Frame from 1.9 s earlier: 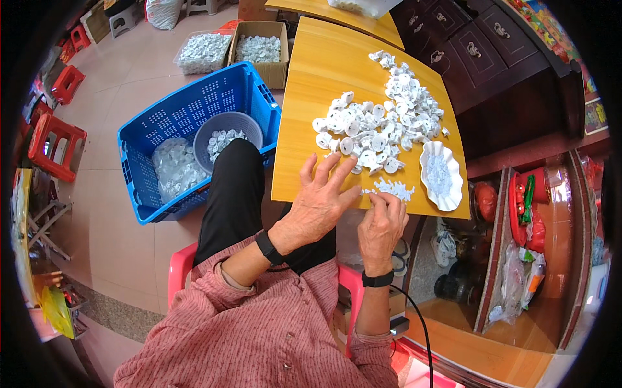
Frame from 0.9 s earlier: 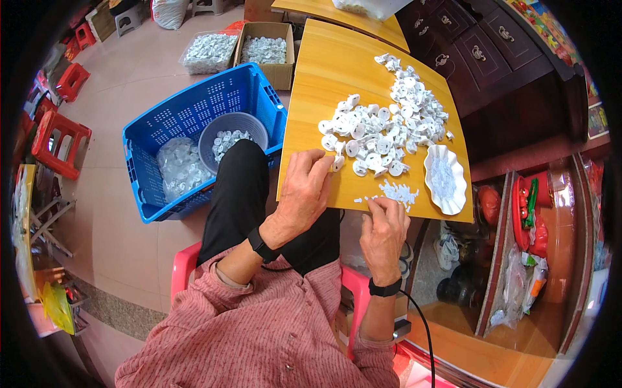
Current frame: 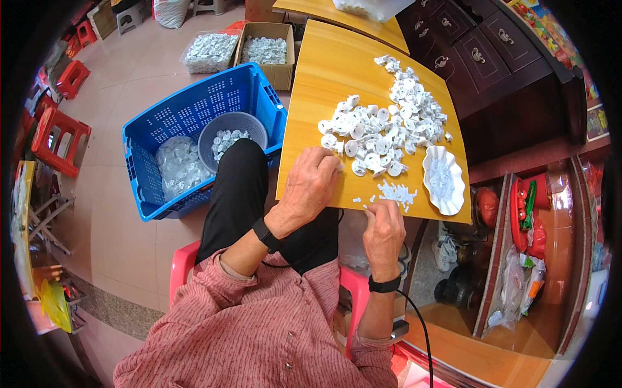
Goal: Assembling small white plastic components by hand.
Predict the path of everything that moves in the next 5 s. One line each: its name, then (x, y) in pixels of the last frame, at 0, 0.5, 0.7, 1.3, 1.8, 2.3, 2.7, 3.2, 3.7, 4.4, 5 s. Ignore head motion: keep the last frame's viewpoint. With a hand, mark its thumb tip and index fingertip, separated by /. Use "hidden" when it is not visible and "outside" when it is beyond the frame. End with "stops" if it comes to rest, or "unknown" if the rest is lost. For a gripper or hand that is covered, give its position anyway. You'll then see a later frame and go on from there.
white round plastic component: (338, 165) (339, 170) (339, 173) (340, 180) (353, 199) (357, 205) (357, 207) (352, 210) (354, 210) (352, 213) (350, 215)
left hand: (335, 170)/(337, 163) (334, 172)/(338, 166) (336, 173)/(340, 167) (329, 173)/(341, 167) (341, 194)/(353, 182) (346, 207)/(356, 193) (347, 212)/(357, 197) (346, 218)/(356, 203) (344, 215)/(353, 203) (346, 219)/(355, 205) (346, 226)/(354, 213)
right hand: (370, 213)/(374, 209) (372, 208)/(376, 207) (376, 208)/(381, 207) (376, 208)/(378, 206) (370, 213)/(373, 213) (363, 217)/(368, 216) (363, 217)/(369, 216) (360, 218)/(367, 216) stops

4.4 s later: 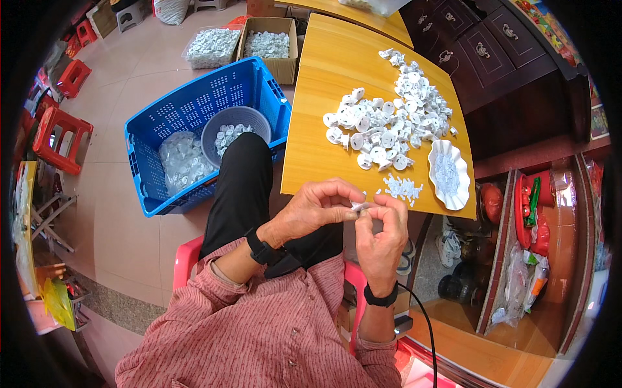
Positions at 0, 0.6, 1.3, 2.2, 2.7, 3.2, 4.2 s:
white round plastic component: (358, 207) (355, 209) (356, 207) (354, 200) (353, 202) (351, 202) (250, 124)
left hand: (352, 213)/(361, 199) (351, 220)/(359, 207) (351, 216)/(359, 203) (349, 208)/(356, 195) (349, 211)/(356, 198) (347, 211)/(355, 199) (260, 128)/(249, 122)
right hand: (365, 214)/(372, 213) (365, 213)/(371, 213) (364, 211)/(370, 209) (363, 207)/(366, 211) (360, 207)/(362, 211) (360, 205)/(362, 209) (360, 204)/(361, 205)

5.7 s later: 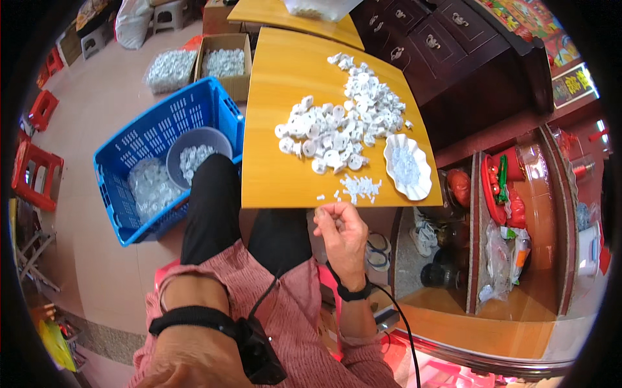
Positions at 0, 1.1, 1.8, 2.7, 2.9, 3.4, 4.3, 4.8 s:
white round plastic component: hidden hidden hidden (300, 178) (300, 184) (307, 201) (286, 184) (299, 184)
right hand: (321, 213)/(322, 215) (320, 210)/(323, 213) (331, 206)/(333, 203) (322, 181)/(320, 174) (320, 184)/(320, 177) (320, 203)/(323, 192) (327, 213)/(327, 199) (329, 210)/(330, 206)

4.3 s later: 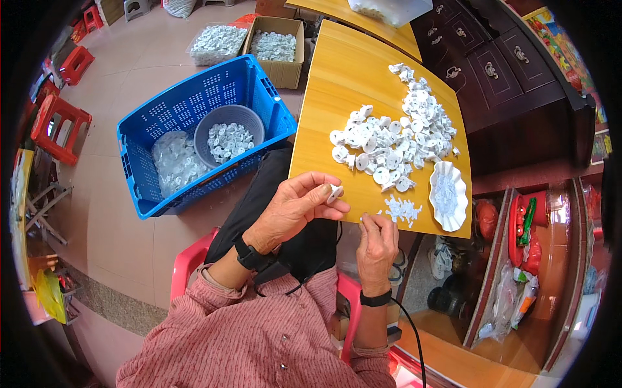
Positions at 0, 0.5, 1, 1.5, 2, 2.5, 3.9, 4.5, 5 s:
white round plastic component: (334, 194) (347, 197) (355, 201) (358, 203) (357, 206) (358, 209) (355, 207) (354, 204) (352, 200)
left hand: (327, 187)/(340, 185) (335, 190)/(351, 183) (343, 198)/(358, 190) (345, 200)/(360, 192) (349, 203)/(362, 195) (351, 209)/(364, 200) (345, 202)/(361, 197) (351, 209)/(362, 199) (343, 196)/(359, 190)
right hand: (364, 228)/(368, 214) (368, 226)/(370, 223) (370, 224)/(369, 217) (369, 217)/(380, 204) (366, 216)/(376, 199) (368, 217)/(373, 199) (362, 215)/(369, 206) (361, 212)/(364, 204) (362, 209)/(368, 208)

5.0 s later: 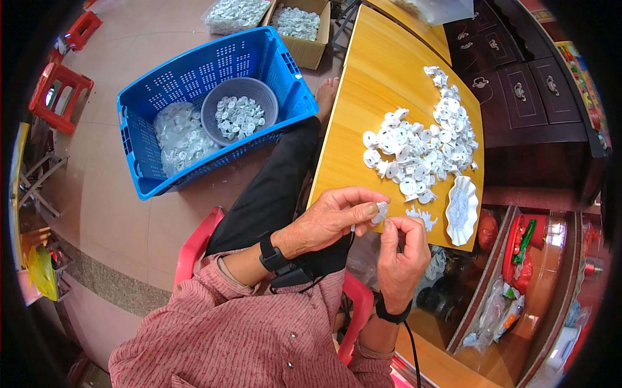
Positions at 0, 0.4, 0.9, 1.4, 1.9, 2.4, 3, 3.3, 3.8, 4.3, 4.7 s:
white round plastic component: (380, 211) (380, 213) (379, 213) (379, 213) (375, 200) (374, 200) hidden hidden hidden hidden hidden
small translucent plastic pin: hidden hidden hidden hidden (357, 221) (366, 222) (374, 223) (383, 220) (386, 222) (391, 225) (390, 226)
left hand: (372, 207)/(387, 201) (372, 208)/(387, 202) (373, 209)/(386, 203) (371, 206)/(386, 201) (362, 191)/(381, 187) (361, 193)/(375, 186) (282, 91)/(275, 89) (371, 173)/(386, 156) (365, 196)/(378, 185) (370, 206)/(376, 199) (376, 213)/(380, 208)
right hand: (388, 223)/(395, 223) (388, 222)/(395, 221) (382, 220)/(388, 220) (382, 221)/(386, 224) (364, 232)/(370, 223) (365, 226)/(366, 220) (378, 226)/(377, 217) (386, 227)/(385, 217) (389, 225)/(390, 215) (395, 227)/(394, 223) (393, 231)/(396, 224)

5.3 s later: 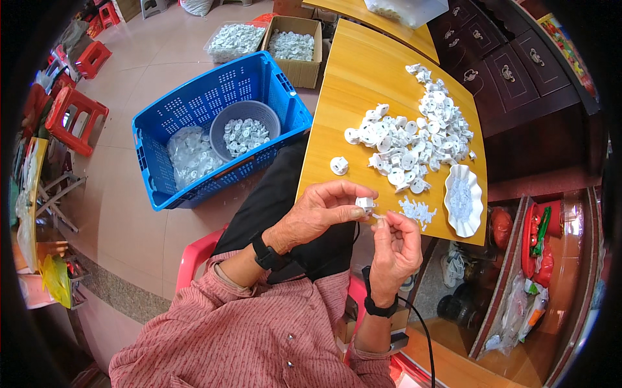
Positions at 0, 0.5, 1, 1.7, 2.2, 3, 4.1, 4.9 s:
left hand: (359, 211)/(369, 195) (360, 217)/(373, 193) (358, 214)/(371, 190) (352, 203)/(371, 195) (353, 199)/(372, 195) (352, 197)/(373, 199) (356, 209)/(373, 197) (357, 209)/(374, 201)

